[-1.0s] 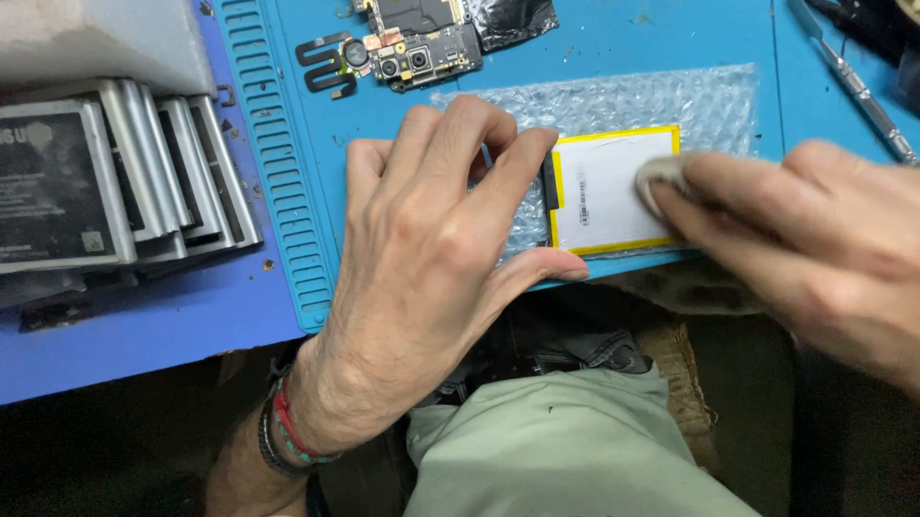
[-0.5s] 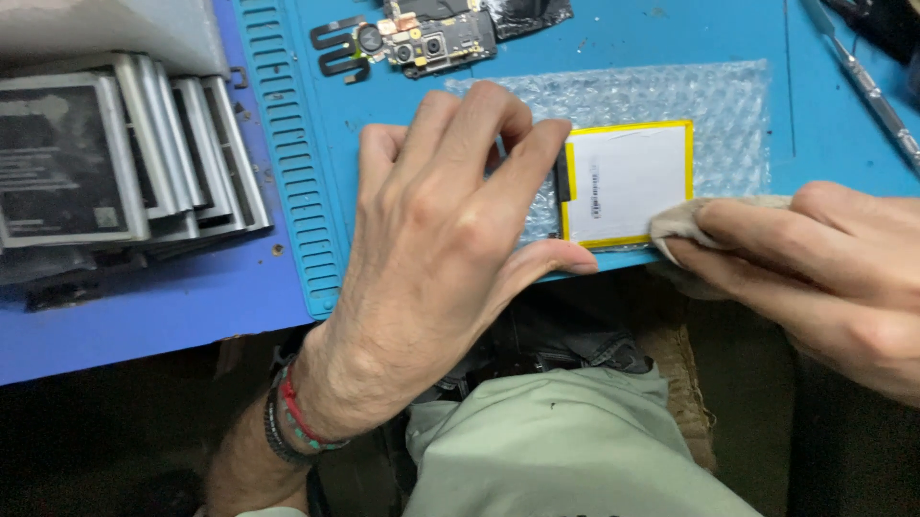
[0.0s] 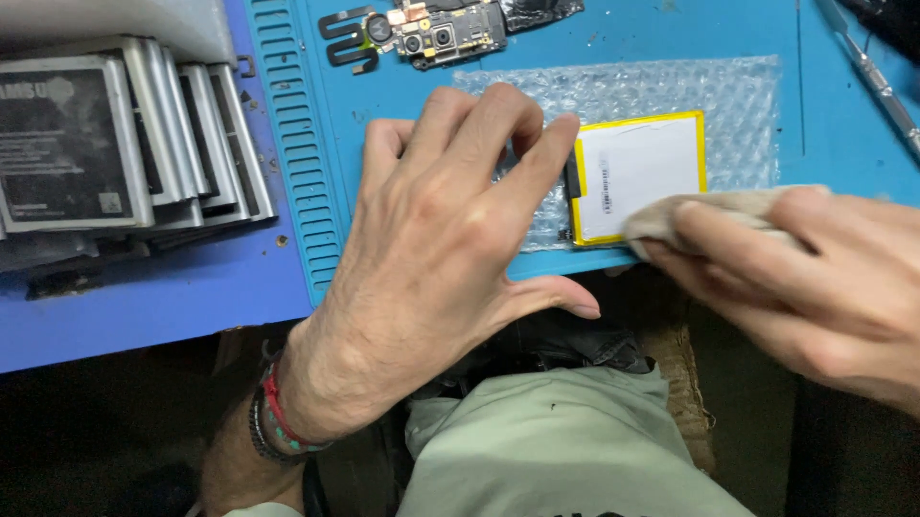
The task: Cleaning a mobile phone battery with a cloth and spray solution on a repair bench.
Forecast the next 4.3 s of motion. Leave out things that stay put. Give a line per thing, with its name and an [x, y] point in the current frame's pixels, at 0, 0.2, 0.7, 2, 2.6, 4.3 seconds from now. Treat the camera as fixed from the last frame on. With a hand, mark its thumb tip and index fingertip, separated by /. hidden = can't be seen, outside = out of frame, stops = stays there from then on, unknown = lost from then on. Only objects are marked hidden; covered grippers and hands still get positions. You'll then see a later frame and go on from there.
off-white cleaning cloth: [704, 218] [685, 213] [681, 223] [682, 153] hidden [882, 229]
left hand: [604, 326]/[564, 127] [601, 316]/[570, 118] [622, 308]/[566, 123] [621, 253]/[581, 127] [626, 252]/[589, 110] [678, 211]/[606, 85]
right hand: [742, 268]/[653, 231] [622, 248]/[612, 232] [616, 266]/[611, 242] [698, 176]/[642, 133] unknown

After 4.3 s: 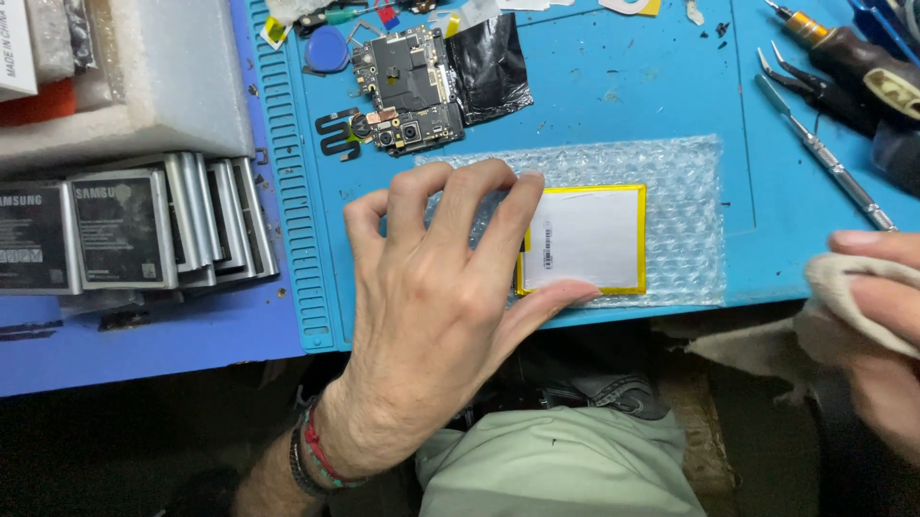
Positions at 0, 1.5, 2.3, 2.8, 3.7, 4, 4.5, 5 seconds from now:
yellow-edged phone battery: [584, 240] [592, 267] [574, 268] [557, 272] [683, 256] [659, 249] [632, 267] [614, 257]
off-white cleaning cloth: [855, 299] [707, 238] [696, 241] [649, 240] [832, 258] [813, 275] [836, 307] [796, 303]
left hand: [603, 286]/[526, 183] [581, 268]/[563, 266] [570, 271]/[563, 255] [540, 260]/[556, 254] [537, 247]/[565, 255] [571, 294]/[631, 235] [543, 391]/[584, 342] [547, 351]/[563, 324]
right hand: [825, 321]/[841, 290] [690, 308]/[640, 242] [659, 301]/[635, 244] [579, 283]/[547, 251] [793, 299]/[789, 248] [756, 280]/[744, 257] [774, 369]/[742, 335] [700, 372]/[683, 344]

